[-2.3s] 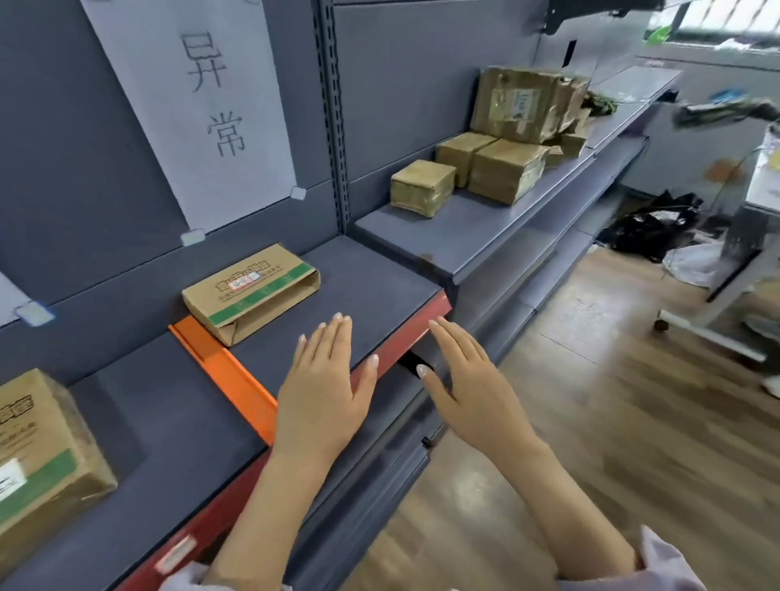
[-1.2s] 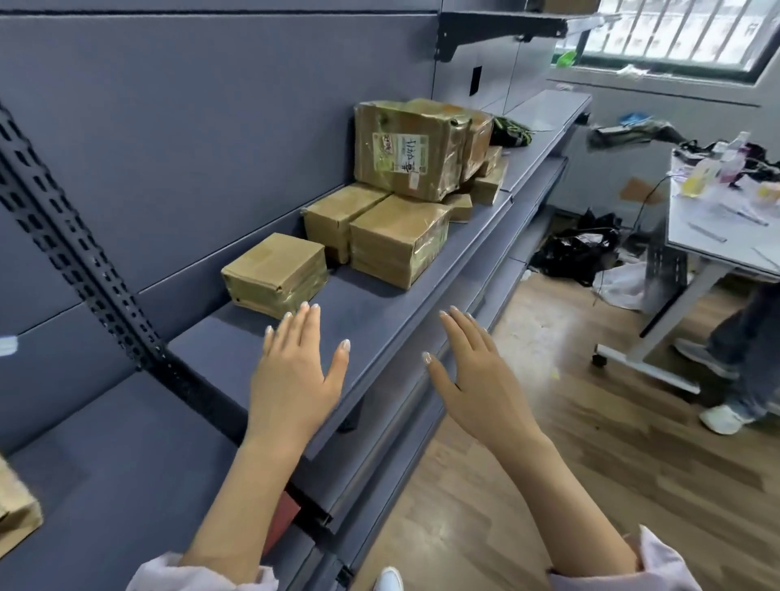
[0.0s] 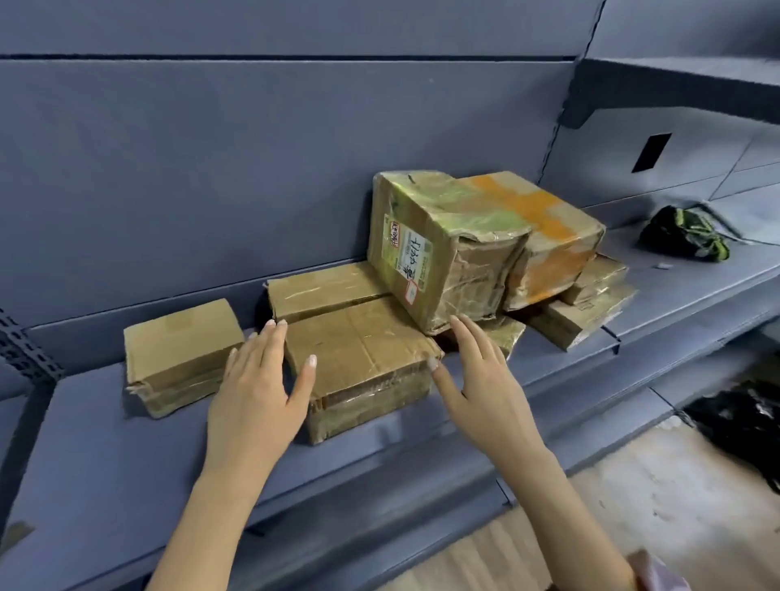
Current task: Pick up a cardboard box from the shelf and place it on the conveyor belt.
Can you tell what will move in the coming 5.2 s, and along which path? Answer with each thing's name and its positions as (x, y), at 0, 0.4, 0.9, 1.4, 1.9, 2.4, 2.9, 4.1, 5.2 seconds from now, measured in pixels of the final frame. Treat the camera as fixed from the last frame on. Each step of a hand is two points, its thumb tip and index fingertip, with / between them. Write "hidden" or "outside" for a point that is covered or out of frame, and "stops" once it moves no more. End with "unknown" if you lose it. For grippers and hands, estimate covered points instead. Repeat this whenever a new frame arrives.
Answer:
cardboard box with yellow-green tape and labels: (445, 247) (445, 247) (445, 247) (441, 252) (439, 244) (377, 276) (355, 293) (338, 324) (336, 306)
left hand: (311, 361)/(282, 321) (393, 325)/(360, 284) (445, 253)/(415, 223) (458, 223)/(426, 216) (456, 225)/(448, 206) (395, 283)/(375, 250) (393, 295)/(343, 266) (264, 294)/(252, 285) (255, 292)/(221, 271)
right hand: (430, 357)/(451, 308) (499, 306)/(518, 265) (524, 239)/(540, 212) (505, 225)/(518, 213) (509, 219)/(516, 197) (439, 300)/(459, 223) (413, 316)/(416, 257) (445, 262)/(436, 225) (441, 298)/(414, 275)

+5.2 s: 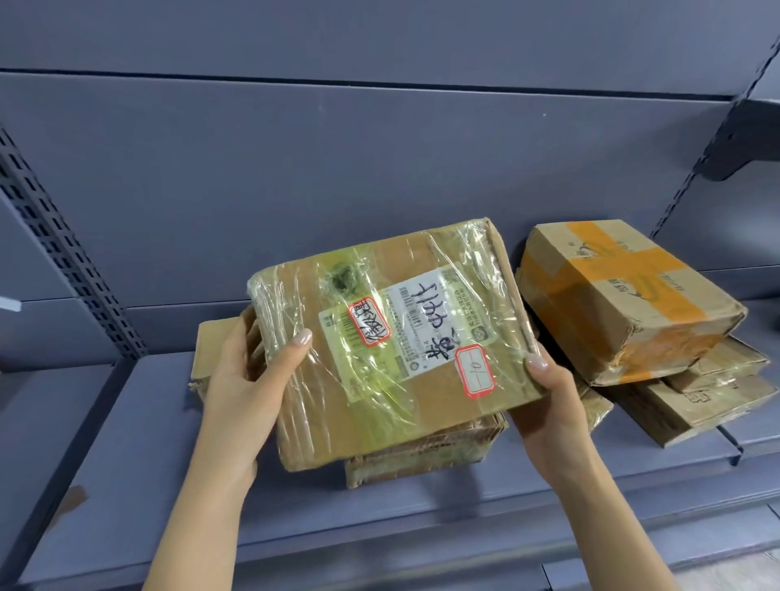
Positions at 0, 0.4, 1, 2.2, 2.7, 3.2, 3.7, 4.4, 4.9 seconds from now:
cardboard box with yellow-green tape and labels: (396, 344) (399, 344) (414, 388) (418, 328) (444, 335) (442, 358) (451, 370) (475, 373) (434, 428)
left hand: (313, 330)/(287, 296) (312, 356)/(288, 287) (323, 391)/(301, 296) (447, 429)/(369, 347) (438, 430)/(333, 318) (393, 424)/(334, 323) (398, 417)/(357, 329) (396, 455)/(351, 323) (367, 551)/(301, 388)
right hand: (519, 370)/(488, 331) (526, 379)/(491, 348) (517, 336)/(504, 269) (516, 352)/(549, 332) (566, 362)/(537, 278) (500, 374)/(530, 284) (504, 395)/(546, 320) (548, 413)/(599, 317) (516, 453)/(544, 345)

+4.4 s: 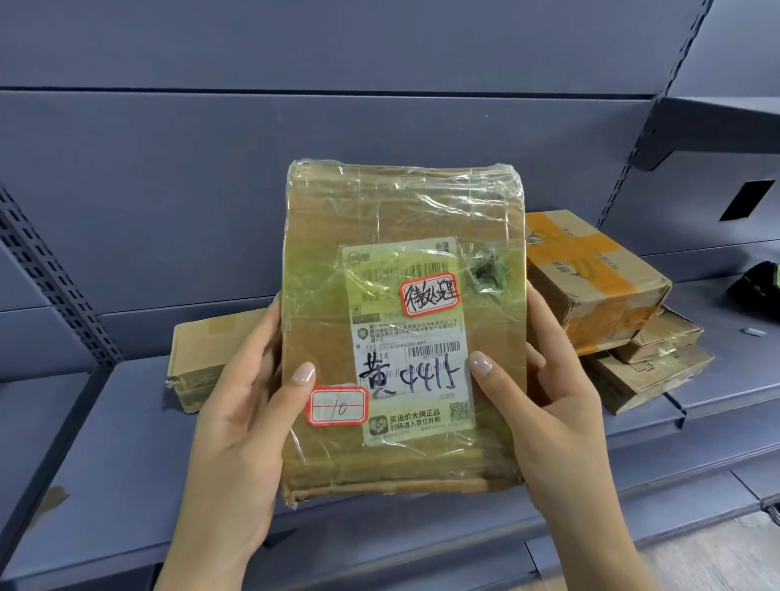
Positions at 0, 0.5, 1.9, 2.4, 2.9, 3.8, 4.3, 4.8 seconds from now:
cardboard box with yellow-green tape and labels: (403, 331) (370, 379) hidden hidden hidden hidden hidden hidden
left hand: (323, 388)/(297, 295) (300, 463)/(255, 354) unknown
right hand: (470, 365)/(512, 283) (445, 400)/(468, 309) unknown

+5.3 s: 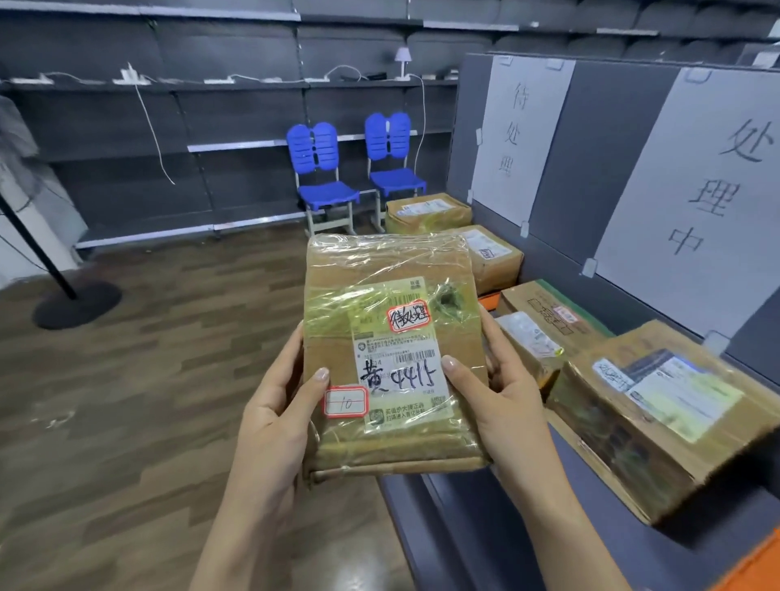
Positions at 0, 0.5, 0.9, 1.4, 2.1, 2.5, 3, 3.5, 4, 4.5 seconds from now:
cardboard box with yellow-green tape and labels: (394, 355) (353, 266) (308, 219) (336, 210) (379, 210) (382, 210) (375, 202) (387, 203) (397, 196) (399, 209)
left hand: (322, 371)/(311, 320) (312, 278)/(309, 245) (281, 226)/(284, 199) (315, 213)/(324, 196) (363, 212)/(377, 199) (372, 217)/(385, 199) (389, 179)/(408, 169) (397, 188)/(415, 178) (394, 201)/(403, 198) (385, 212)/(395, 206)
right hand: (444, 363)/(469, 302) (392, 278)/(414, 241) (337, 236)/(368, 213) (367, 236)/(379, 219) (403, 221)/(432, 226) (403, 220)/(427, 228) (406, 220)/(424, 209) (428, 216)/(433, 188) (390, 209)/(449, 225) (407, 240)/(435, 231)

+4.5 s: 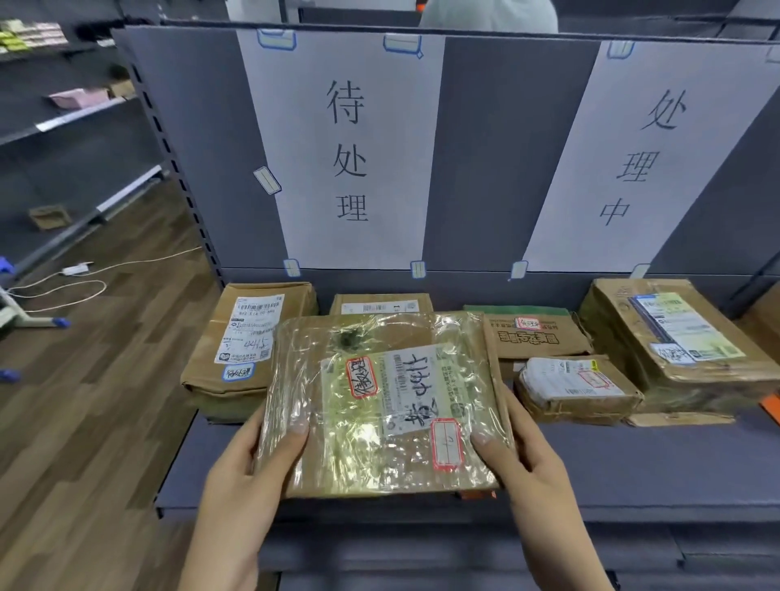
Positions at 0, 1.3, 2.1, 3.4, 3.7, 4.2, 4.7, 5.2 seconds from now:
left hand: (305, 422)/(292, 391) (318, 416)/(295, 388) (358, 461)/(330, 406) (357, 425)/(337, 363) (397, 411)/(386, 347) (688, 519)/(665, 430) outside outside
right hand: (455, 438)/(487, 384) (454, 421)/(473, 380) (419, 463)/(437, 396) (426, 435)/(455, 369) (486, 428)/(531, 368) outside outside outside

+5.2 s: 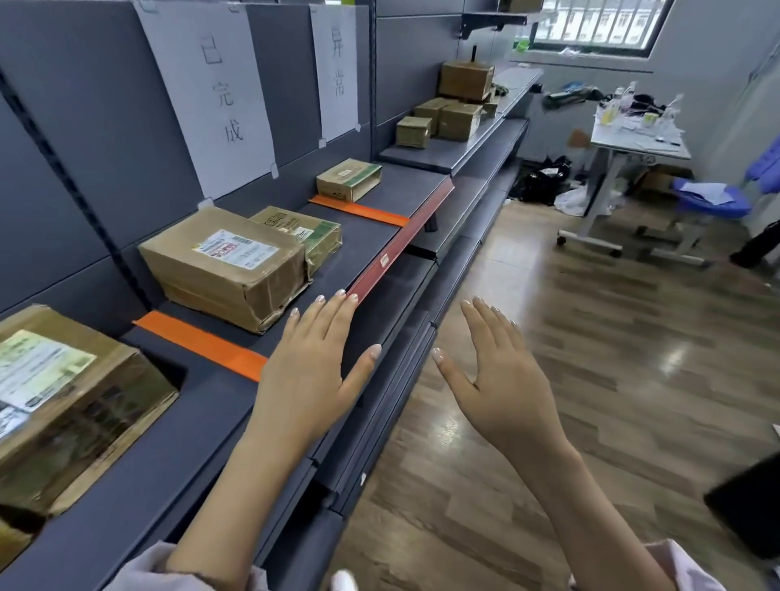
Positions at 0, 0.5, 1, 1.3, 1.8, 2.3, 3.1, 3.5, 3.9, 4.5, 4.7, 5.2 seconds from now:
plain brown box with clear tape: (459, 121) (459, 121) (459, 121) (459, 121) (459, 121) (459, 121) (459, 121) (459, 121) (459, 121) (461, 121) (461, 121) (466, 103)
left hand: (373, 345)/(348, 301) (403, 224)/(387, 203) (437, 181)/(426, 170) (465, 153)/(452, 143) (492, 132)/(478, 120) (488, 116)/(475, 106) (471, 98)/(455, 94) (470, 98)/(453, 94) (473, 102)/(457, 102) (472, 111)/(459, 115) (473, 111)/(461, 111) (480, 96)/(468, 94)
right hand: (439, 349)/(462, 303) (442, 239)/(464, 222) (470, 194)/(489, 188) (497, 172)/(510, 168) (530, 136)/(536, 133) (521, 117)/(524, 115) (491, 98)/(491, 91) (483, 98)/(477, 93) (481, 100)/(471, 99) (479, 114)/(474, 106) (478, 115)/(472, 108) (486, 98)/(478, 94)

